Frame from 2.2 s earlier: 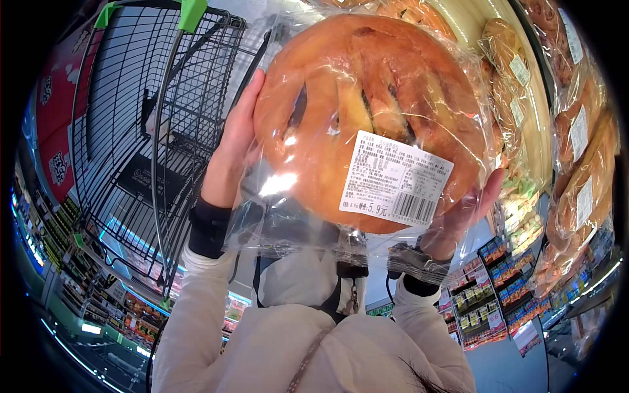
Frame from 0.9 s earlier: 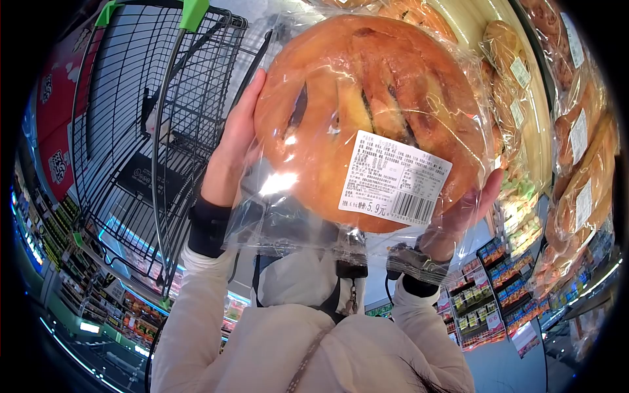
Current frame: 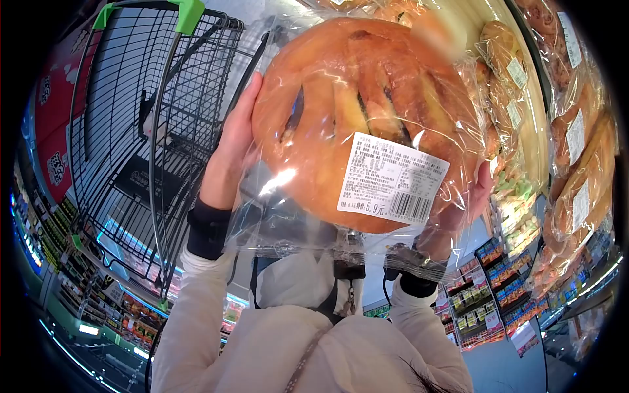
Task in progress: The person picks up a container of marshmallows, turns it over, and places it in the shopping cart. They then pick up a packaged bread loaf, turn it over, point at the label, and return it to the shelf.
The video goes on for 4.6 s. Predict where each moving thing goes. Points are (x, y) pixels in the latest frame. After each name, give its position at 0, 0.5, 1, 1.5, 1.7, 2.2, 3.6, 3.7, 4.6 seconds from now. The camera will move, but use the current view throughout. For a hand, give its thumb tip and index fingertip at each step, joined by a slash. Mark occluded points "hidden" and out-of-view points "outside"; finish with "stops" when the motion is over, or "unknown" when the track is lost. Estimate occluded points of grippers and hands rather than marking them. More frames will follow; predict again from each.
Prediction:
round bagged bread loaf with wide slashes: (366, 125) (367, 90) (334, 123) (365, 119) (396, 143) (443, 178) (526, 134) stops
left hand: (252, 76)/(289, 79) (268, 108)/(259, 77) (252, 166)/(268, 130) (257, 105)/(281, 99) (296, 154)/(314, 138) (388, 181)/(391, 164) (404, 193)/(408, 183) (404, 192)/(408, 184) (359, 157)/(369, 154)
right hand: (489, 173)/(465, 142) (438, 169)/(419, 122) (358, 152)/(352, 130) (398, 177)/(383, 149) (425, 201)/(404, 174) (435, 218)/(429, 194) (519, 151)/(518, 142) (514, 148)/(517, 145) (407, 117)/(404, 113)

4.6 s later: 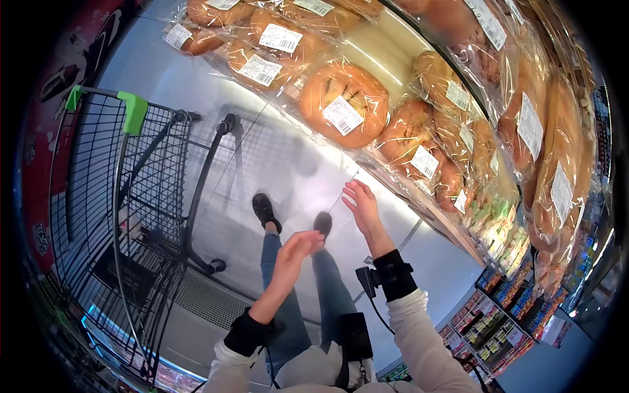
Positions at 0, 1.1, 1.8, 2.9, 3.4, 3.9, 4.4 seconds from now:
round bagged bread loaf with thin dark slits: (344, 105) (344, 105) (365, 103) (264, 192) (245, 214) (255, 215) (255, 215)
left hand: (307, 240)/(318, 234) (211, 173)/(224, 169) (212, 179)/(226, 178) (173, 220)/(200, 186) (154, 237)/(177, 196) (155, 230)/(181, 197) (153, 235)/(182, 202)
right hand: (355, 185)/(353, 181) (363, 141)/(351, 143) (396, 133)/(388, 123) (394, 234)/(351, 209) (365, 179)/(330, 176) (371, 174)/(333, 170) (365, 168)/(327, 171)

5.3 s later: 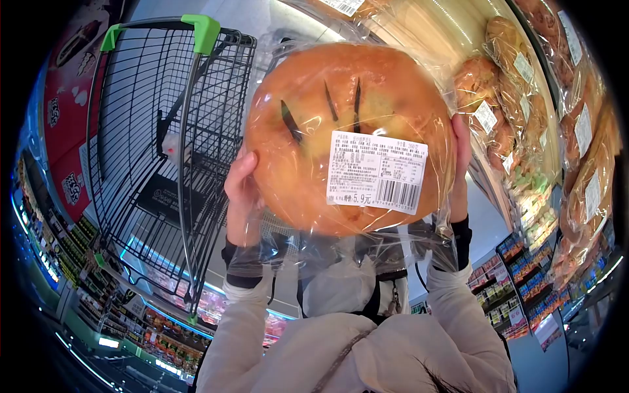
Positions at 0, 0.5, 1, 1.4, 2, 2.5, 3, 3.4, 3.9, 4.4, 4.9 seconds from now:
round bagged bread loaf with thin dark slits: (351, 139) (369, 91) (375, 96) (373, 102) (372, 104) (374, 105) (374, 105) (385, 104) (376, 103) (380, 103) (384, 105)
left hand: (247, 153)/(272, 122) (212, 208)/(254, 115) (257, 152)/(265, 121) (257, 156)/(265, 125) (262, 159)/(267, 126) (263, 159)/(268, 127) (267, 159)/(269, 126) (276, 156)/(272, 126) (275, 155)/(270, 124) (277, 155)/(272, 125) (301, 159)/(289, 124)
right hand: (450, 114)/(420, 108) (465, 129)/(436, 95) (457, 126)/(430, 99) (449, 123)/(420, 102) stops

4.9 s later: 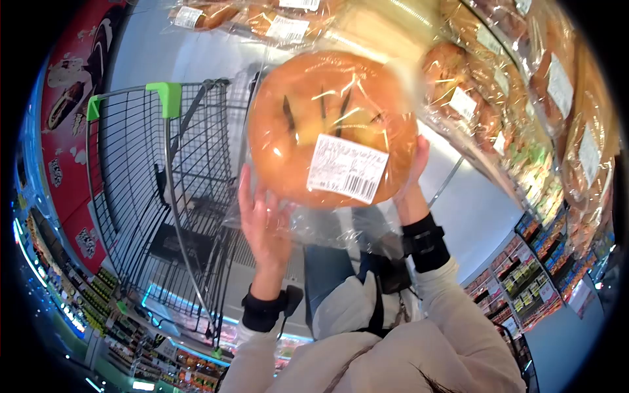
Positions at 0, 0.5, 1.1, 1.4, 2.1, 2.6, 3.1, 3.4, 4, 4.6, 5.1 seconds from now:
round bagged bread loaf with thin dark slits: (332, 130) (406, 119) (406, 54) (394, 42) (390, 34) stops
golden bagged bread loaf with white label: (474, 28) (474, 28) (474, 28) (474, 28) (474, 21) (439, 9) (433, 9) (432, 9) (436, 15) stops
brown bagged bread loaf with white label: (490, 79) (490, 79) (490, 79) (490, 79) (490, 79) (490, 79) (490, 79) (490, 79) (490, 70) (484, 63) (484, 63)
left hand: (259, 202)/(249, 170) (328, 152)/(330, 140) (345, 68)/(339, 57) (336, 58)/(333, 52) (349, 57)/(350, 51) (352, 54)/(353, 48) (355, 55)/(354, 49) (356, 58)/(353, 53) (352, 108)/(353, 101) (373, 111)/(375, 104) (367, 117)/(370, 111)
right hand: (417, 135)/(385, 118) (466, 133)/(447, 114) (447, 58)/(435, 50) (426, 50)/(432, 43) (469, 30)/(461, 23) (433, 21)/(419, 15) (413, 22)/(398, 18) (415, 21)/(399, 20) (500, 92)/(489, 89) (485, 90)/(477, 86) (520, 106)/(510, 107)

